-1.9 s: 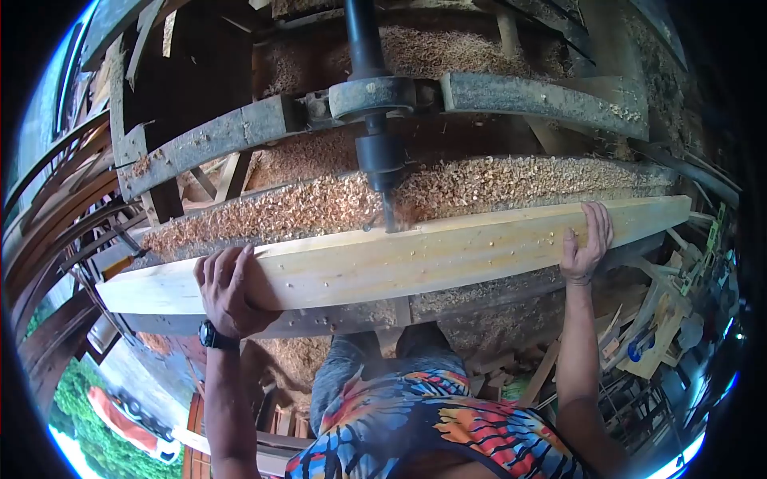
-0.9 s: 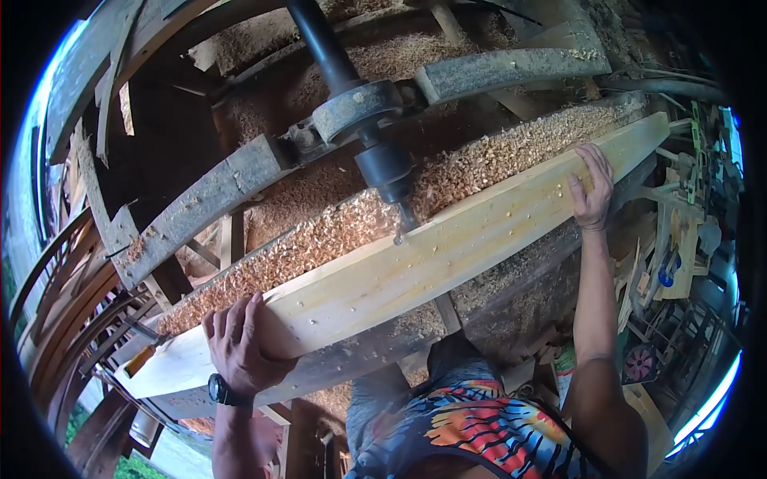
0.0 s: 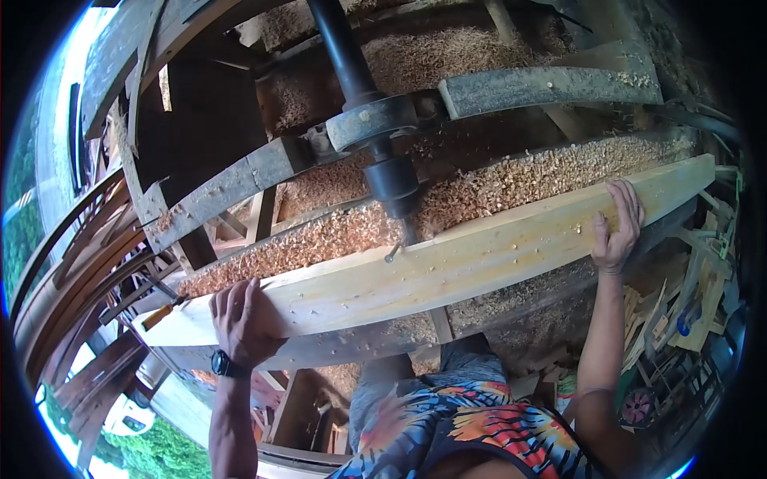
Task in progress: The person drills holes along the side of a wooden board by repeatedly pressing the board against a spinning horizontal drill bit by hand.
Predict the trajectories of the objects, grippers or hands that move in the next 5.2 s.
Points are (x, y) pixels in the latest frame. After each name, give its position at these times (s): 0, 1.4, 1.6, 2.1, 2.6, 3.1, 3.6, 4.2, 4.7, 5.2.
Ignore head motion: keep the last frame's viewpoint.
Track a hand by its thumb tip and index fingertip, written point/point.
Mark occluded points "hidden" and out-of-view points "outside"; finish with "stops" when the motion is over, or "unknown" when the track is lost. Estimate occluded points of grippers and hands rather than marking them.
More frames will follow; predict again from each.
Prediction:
long pale wooden board: (429, 274) (418, 276) (419, 274) (438, 267) (434, 278) (425, 270) (428, 273) (431, 339) (383, 375) (444, 326)
left hand: (279, 329)/(256, 280) (283, 328)/(265, 280) (278, 328)/(263, 280) (270, 327)/(257, 280) (263, 324)/(250, 281) (279, 327)/(268, 278) (265, 332)/(250, 285) (307, 377)/(281, 343) (227, 379)/(194, 374) (186, 352)/(201, 339)

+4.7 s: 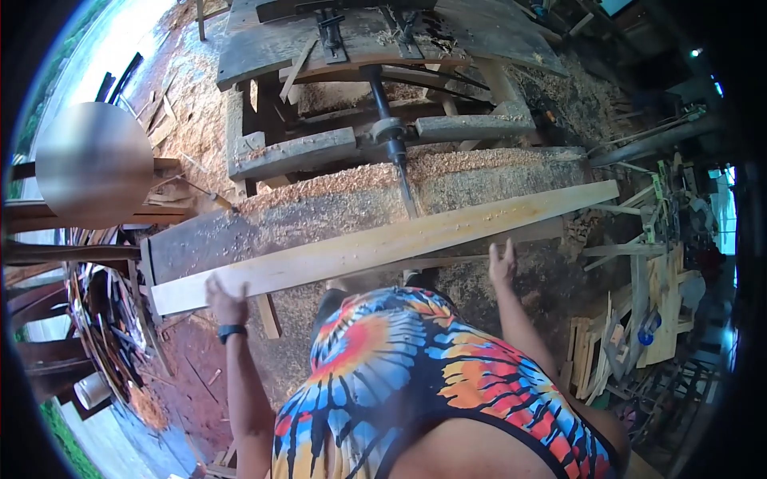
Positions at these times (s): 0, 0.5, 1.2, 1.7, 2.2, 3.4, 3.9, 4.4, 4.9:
long pale wooden board: (389, 243) (421, 235) (380, 246) (360, 249) (408, 233) (431, 222) (429, 215) stops
left hand: (243, 286)/(212, 274) (188, 289)/(204, 287) (168, 294)/(155, 305) (162, 286)/(153, 297) (207, 274)/(201, 286) (235, 282)/(223, 276) (235, 272)/(227, 261) (236, 271)/(225, 260) (234, 262)/(228, 262)
right hand: (492, 245)/(511, 238) (459, 274)/(483, 261) (452, 258)/(468, 231) (424, 262)/(436, 236) (477, 242)/(477, 201) (506, 207)/(495, 178) stops

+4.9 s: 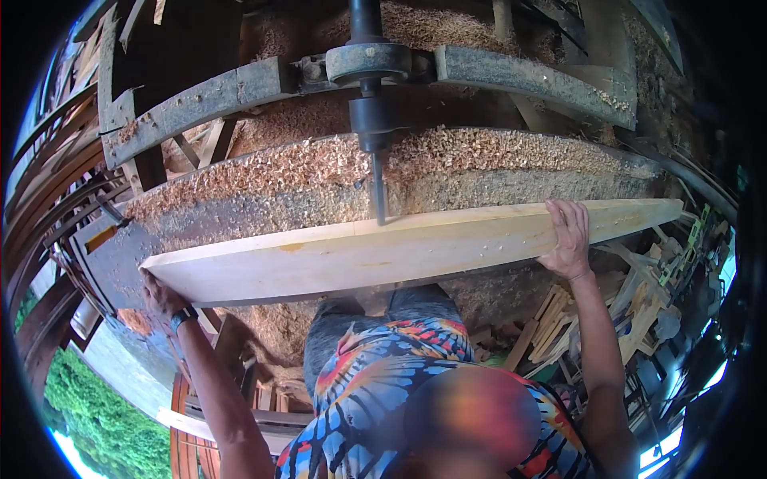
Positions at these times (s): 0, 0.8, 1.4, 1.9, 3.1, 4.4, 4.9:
long pale wooden board: (417, 247) (414, 245) (400, 235) (408, 222) (409, 212) (412, 254) (405, 253)
left hand: (149, 273)/(145, 267) (155, 272)/(145, 263) (140, 271)/(142, 267) (143, 250)/(136, 252) (144, 237)/(135, 234) (181, 282)/(162, 276) (173, 284)/(157, 278)
right hand: (542, 247)/(550, 201) (541, 247)/(550, 198) (537, 242)/(551, 191) (540, 235)/(553, 179) (547, 222)/(556, 169) (538, 194)/(549, 207) (561, 184)/(568, 197)

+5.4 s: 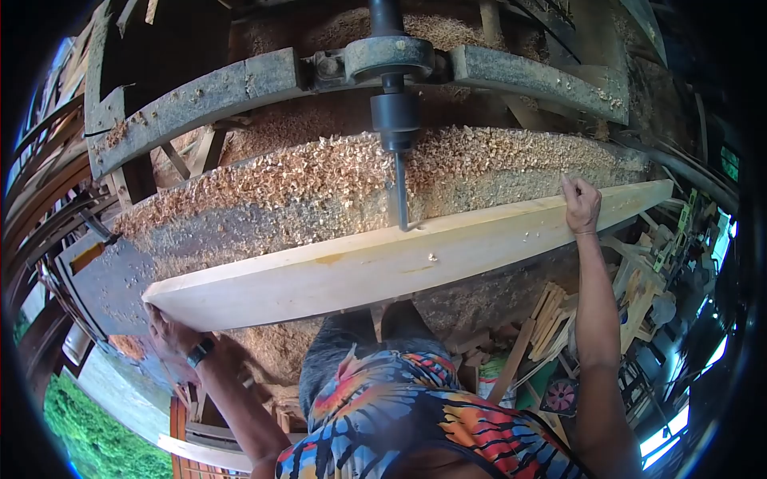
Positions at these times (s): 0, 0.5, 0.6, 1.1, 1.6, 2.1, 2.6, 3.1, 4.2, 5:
long pale wooden board: (429, 253) (430, 251) (429, 251) (431, 251) (431, 250) (432, 250) (430, 249) (432, 248) (429, 230) (430, 215)
left hand: (166, 304)/(149, 297) (153, 303)/(149, 299) (148, 303)/(154, 298) (152, 304)/(146, 297) (155, 306)/(142, 299) (156, 302)/(144, 299) (156, 303)/(140, 300) (162, 298)/(139, 297) (144, 281)/(135, 279) (135, 267)/(131, 270)
right hand: (567, 177)/(573, 193) (566, 176)/(573, 193) (566, 176)/(573, 193) (567, 177)/(573, 192) (567, 176)/(573, 191) (566, 175)/(573, 190) (566, 175)/(574, 191) (568, 173)/(575, 190) (568, 162)/(575, 178) (570, 151)/(576, 167)

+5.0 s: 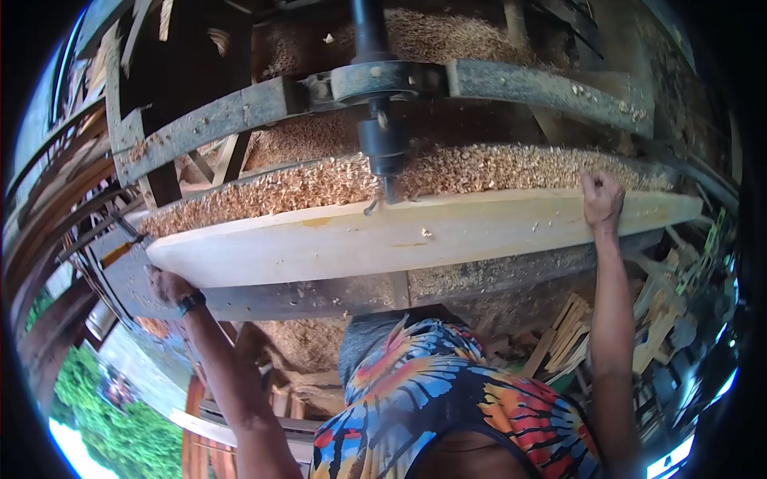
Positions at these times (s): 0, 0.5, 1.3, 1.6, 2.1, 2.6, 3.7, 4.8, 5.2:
long pale wooden board: (425, 232) (430, 225) (422, 272) (418, 274) (416, 270) (412, 269) (418, 258) (414, 233) (417, 233)
left hand: (160, 260)/(157, 262) (159, 251)/(152, 241) (177, 295)/(174, 285) (172, 296)/(173, 286) (178, 293)/(170, 283) (180, 294)/(165, 286) (167, 285)/(158, 275) (155, 254)/(146, 247) (160, 259)/(148, 252)
right hand: (584, 169)/(591, 185) (585, 169)/(590, 186) (579, 196)/(585, 213) (574, 198)/(582, 217) (576, 196)/(583, 214) (577, 194)/(584, 214) (577, 188)/(584, 205) (581, 168)/(587, 187) (584, 170)/(590, 187)

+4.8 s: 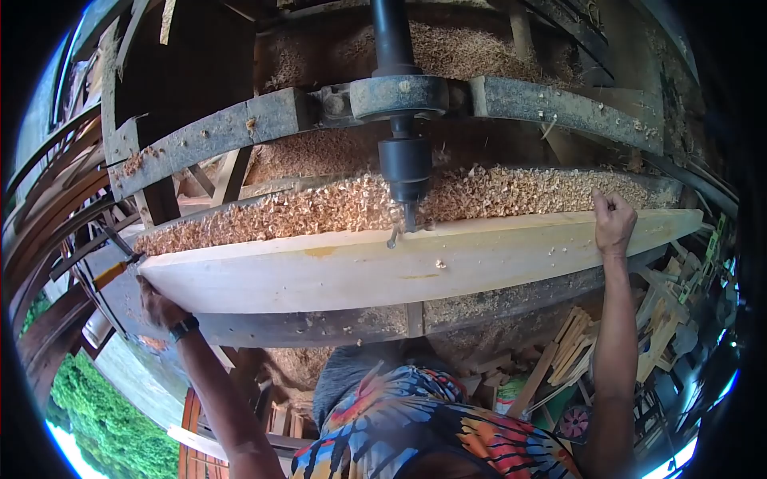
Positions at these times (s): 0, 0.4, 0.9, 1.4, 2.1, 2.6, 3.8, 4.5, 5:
long pale wooden board: (434, 262) (437, 263) (435, 304) (434, 304) (429, 302) (431, 301) (437, 286) (435, 267) (434, 262)
left hand: (151, 274)/(142, 266) (157, 280)/(144, 271) (180, 322)/(174, 311) (175, 321)/(168, 308) (174, 319)/(163, 310) (166, 317)/(160, 309) (154, 304)/(153, 288) (148, 281)/(143, 270) (153, 267)/(139, 256)
right hand: (597, 190)/(602, 208) (600, 191)/(605, 208) (590, 223)/(595, 240) (590, 220)/(595, 237) (588, 217)/(595, 236) (589, 217)/(595, 236) (589, 212)/(597, 230) (595, 195)/(600, 217) (596, 189)/(601, 213)

